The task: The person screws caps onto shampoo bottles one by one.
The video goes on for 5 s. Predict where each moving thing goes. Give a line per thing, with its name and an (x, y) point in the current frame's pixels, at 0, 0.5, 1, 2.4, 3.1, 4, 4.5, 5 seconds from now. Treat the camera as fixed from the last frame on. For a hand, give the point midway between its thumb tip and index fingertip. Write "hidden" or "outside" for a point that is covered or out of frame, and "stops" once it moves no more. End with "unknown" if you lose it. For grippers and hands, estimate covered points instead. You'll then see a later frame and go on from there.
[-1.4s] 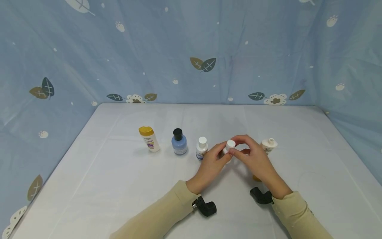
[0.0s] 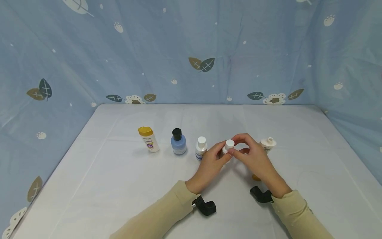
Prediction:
yellow oval shampoo cap: (256, 178) (256, 178) (256, 178) (261, 178) (263, 176) (278, 137) (269, 141) (268, 141)
left hand: (232, 149) (231, 147) (236, 147) (264, 143) (270, 144) stops
right hand: (230, 146) (230, 142) (244, 136) (259, 179) (263, 175) (278, 138) (267, 143) (266, 142)

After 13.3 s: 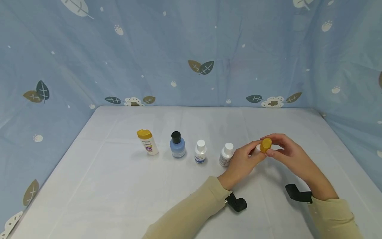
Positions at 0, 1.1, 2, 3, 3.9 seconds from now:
right hand: (267, 146) (272, 151) (274, 144) (271, 150) (265, 147)

